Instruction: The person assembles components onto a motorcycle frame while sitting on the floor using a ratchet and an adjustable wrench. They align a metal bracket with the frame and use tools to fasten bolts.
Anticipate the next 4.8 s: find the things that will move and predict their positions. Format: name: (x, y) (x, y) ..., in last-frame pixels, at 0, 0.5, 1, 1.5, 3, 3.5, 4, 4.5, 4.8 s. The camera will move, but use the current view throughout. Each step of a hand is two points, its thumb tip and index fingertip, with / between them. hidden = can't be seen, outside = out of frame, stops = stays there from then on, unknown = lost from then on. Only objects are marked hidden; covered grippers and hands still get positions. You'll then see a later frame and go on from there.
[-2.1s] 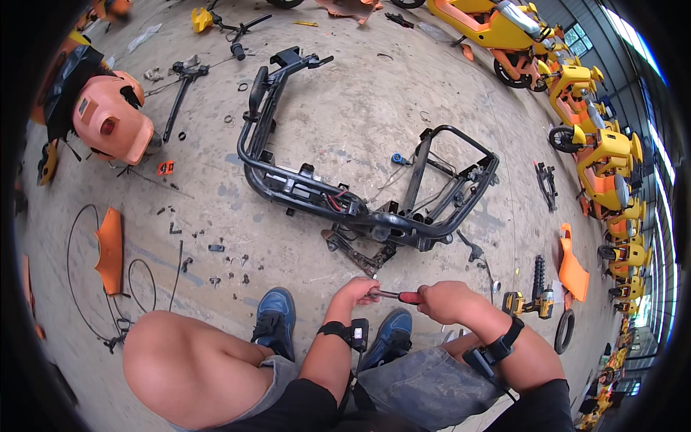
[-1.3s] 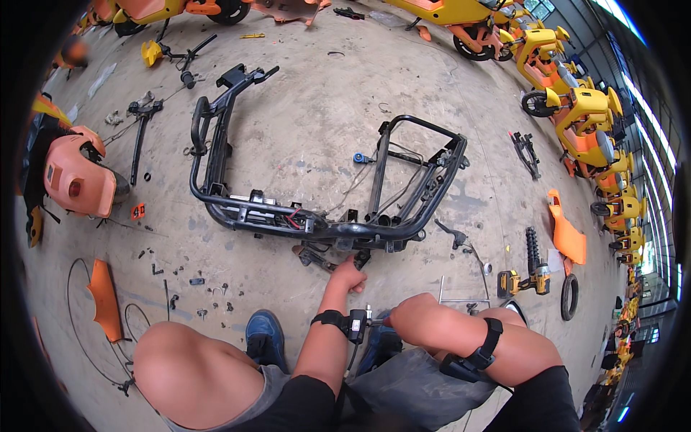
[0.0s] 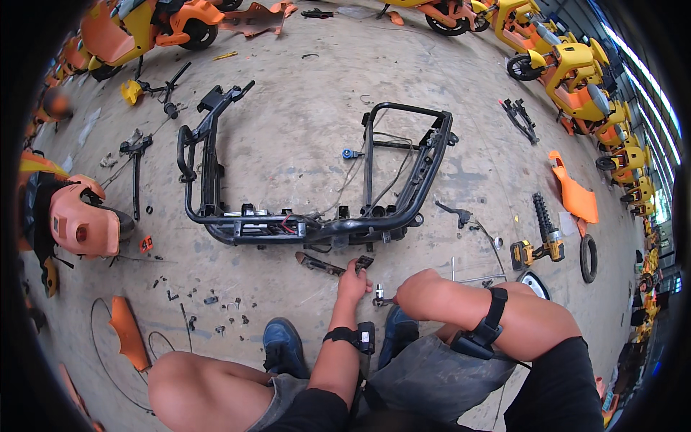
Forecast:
red-handled ratchet wrench: (389, 301) (388, 305) (394, 307) (395, 306) (295, 279) hidden hidden hidden hidden
left hand: (363, 271)/(357, 262) (363, 275)/(357, 271) (366, 271)/(362, 262) (362, 265)/(363, 262) outside (181, 427)/(186, 424) (260, 418)/(259, 418) (278, 416)/(275, 417) (279, 417)/(275, 420)
right hand: (417, 307)/(407, 308) (418, 314)/(411, 309) (417, 309)/(410, 310) (420, 309)/(409, 312) (292, 266)/(291, 260) (302, 274)/(305, 259) (315, 281)/(322, 270) (273, 312)/(281, 309) (301, 288)/(312, 275)

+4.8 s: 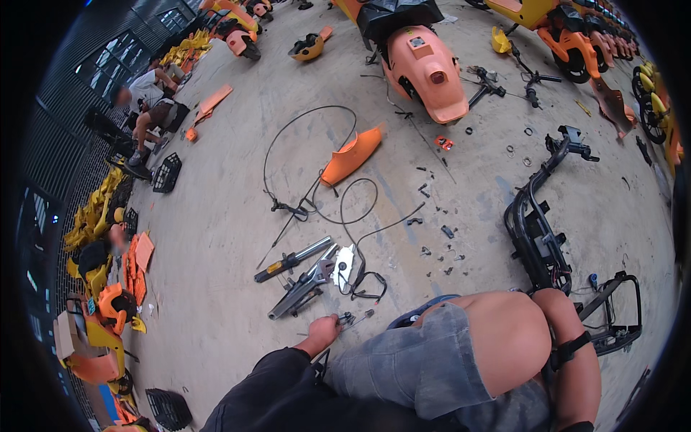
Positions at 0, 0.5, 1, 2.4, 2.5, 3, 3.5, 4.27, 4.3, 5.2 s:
red-handled ratchet wrench: hidden (505, 300) (567, 246) (595, 283) (596, 281) (588, 291) (598, 301) (594, 306) (594, 306) (603, 309)
short chrome socket: hidden hidden hidden hidden (604, 266) (621, 268) (617, 277) (619, 293) (618, 294) (605, 305)
left hand: (342, 328)/(335, 325) (331, 278)/(328, 272) (671, 210)/(649, 168) (631, 204)/(630, 253) (628, 203)/(623, 252) (627, 252)/(599, 287) (635, 261)/(597, 304) (634, 266)/(595, 308) (634, 267)/(595, 308) (611, 328)/(587, 316)
right hand: (527, 311)/(535, 313) (514, 318)/(513, 314) (565, 289)/(566, 289) (593, 291)/(571, 292) (619, 277)/(588, 272) (633, 279)/(620, 247) (624, 288)/(614, 264) (636, 291)/(605, 308) (636, 290)/(604, 309) (624, 283)/(594, 317)

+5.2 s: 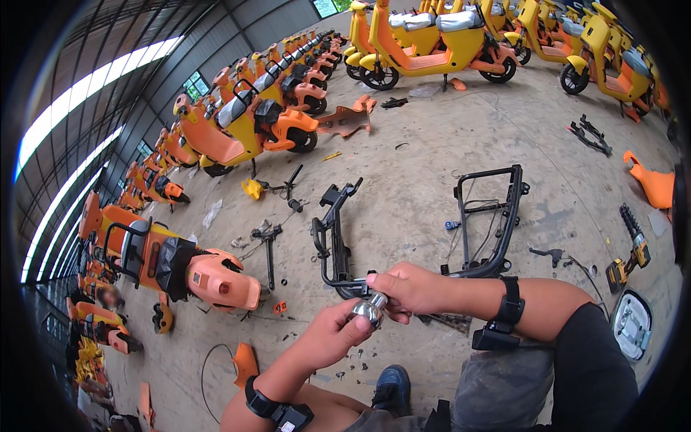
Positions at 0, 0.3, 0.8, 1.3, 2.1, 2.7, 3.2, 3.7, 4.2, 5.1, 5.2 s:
red-handled ratchet wrench: (365, 315) (375, 337) (356, 334) (359, 338) (376, 311) (372, 313) (376, 311) (371, 305) (354, 295) (424, 236) (438, 237)
short chrome socket: (378, 301) (384, 316) hidden hidden hidden hidden hidden (383, 286) hidden hidden hidden
left hand: (374, 319)/(377, 322) (395, 351)/(386, 330) (359, 280)/(388, 317) (367, 275)/(380, 317) (389, 287)/(412, 309) (381, 295)/(398, 319) (383, 289)/(394, 321) (375, 287)/(377, 320) (292, 261)/(339, 259) (390, 352)/(393, 339) (408, 345)/(417, 330)
right hand: (367, 277)/(389, 311) (364, 293)/(391, 321) (391, 269)/(385, 288) (391, 267)/(393, 281) (387, 271)/(398, 303) (372, 273)/(382, 307) (373, 274)/(385, 310) (375, 256)/(395, 301) (349, 314)/(359, 309) (420, 210)/(418, 217) (432, 212)/(430, 220)

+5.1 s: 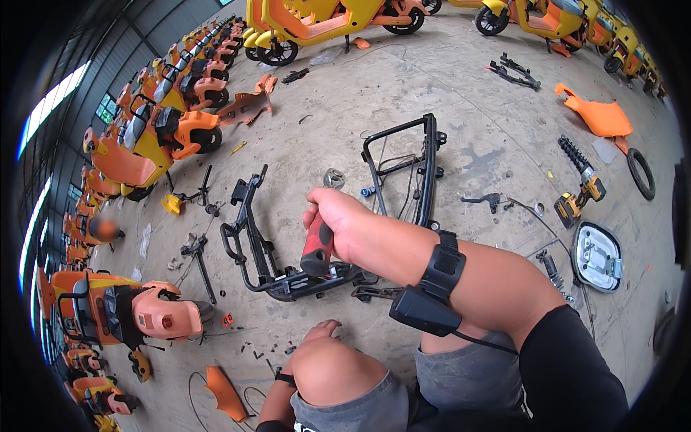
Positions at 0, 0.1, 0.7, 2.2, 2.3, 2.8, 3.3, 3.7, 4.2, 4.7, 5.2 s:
red-handled ratchet wrench: (323, 225) (339, 223) (346, 218) (373, 206) (371, 214) (365, 236) (295, 256) (340, 300) (346, 311) (354, 306) (353, 237)
black metal kickstand bracket: (376, 293) (376, 293) hidden (397, 310) (391, 313) (392, 313) (390, 332) stops
short chrome socket: hidden hidden hidden hidden hidden hidden hidden hidden (304, 292) (320, 306) hidden
left hand: (340, 340)/(340, 325) (357, 326)/(362, 309) (371, 304)/(368, 288) (394, 305)/(400, 311) (388, 311)/(397, 313) (399, 328)/(399, 328) (257, 221)/(280, 220) (272, 267)/(294, 261) (281, 271)/(323, 279) (296, 276)/(321, 284) (277, 265)/(314, 256)
right hand: (312, 197)/(311, 206) (326, 195)/(325, 206) (332, 190)/(329, 207) (365, 175)/(364, 186) (358, 185)/(360, 196) (341, 210)/(350, 227) (288, 273)/(304, 276) (298, 288)/(319, 299) (314, 288)/(331, 313) (312, 322)/(317, 293) (350, 263)/(361, 235)

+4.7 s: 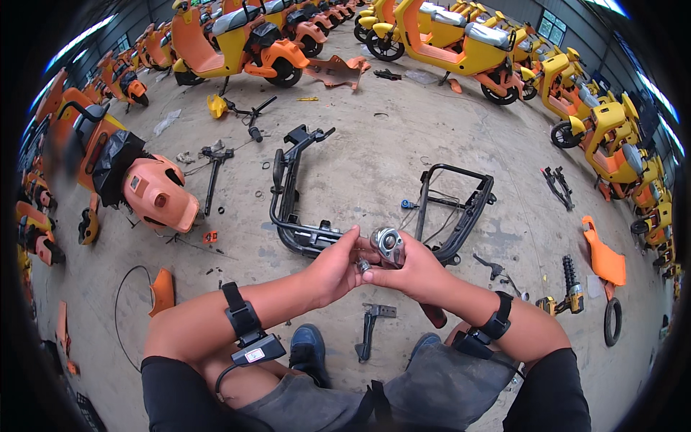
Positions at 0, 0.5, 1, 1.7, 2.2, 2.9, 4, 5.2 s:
red-handled ratchet wrench: (408, 275) (458, 217) (491, 385) (481, 403) (494, 400) (485, 385) (495, 379) (485, 385)
left hand: (356, 229)/(378, 246) (376, 205)/(391, 219) (370, 234)/(371, 249) (324, 223)/(321, 235) (307, 232)/(305, 236) (302, 242)/(300, 244) (307, 246)/(308, 247) (301, 253)/(301, 251)
right hand: (367, 273)/(373, 252) (449, 234)/(460, 220) (480, 382)/(485, 383) (476, 396)/(482, 398) (497, 385)/(497, 389) (490, 368)/(498, 371) (511, 363)/(509, 361) (497, 365)/(497, 372)

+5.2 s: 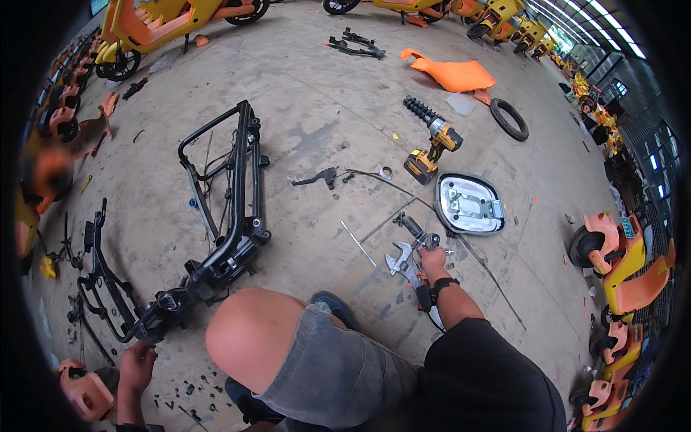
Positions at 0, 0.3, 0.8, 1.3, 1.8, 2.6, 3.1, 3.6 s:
red-handled ratchet wrench: (426, 272) (419, 269) (441, 274) (380, 401) (139, 352) (251, 306) (252, 297) (250, 301)
long chrome socket: hidden hidden (421, 238) (259, 376) (145, 364) hidden hidden hidden
left hand: (151, 353)/(152, 350) (154, 360)/(155, 356) (161, 353)/(165, 350) (209, 418)/(192, 343) (134, 341)/(154, 355) (167, 347)/(171, 340) (165, 359)/(169, 353) (161, 362)/(166, 357)
right hand: (419, 248)/(426, 252) (414, 246)/(421, 251) (428, 249)/(430, 250) (307, 397)/(355, 388) (138, 367)/(133, 343) (249, 315)/(248, 304) (245, 317)/(240, 311) (244, 318)/(242, 311)

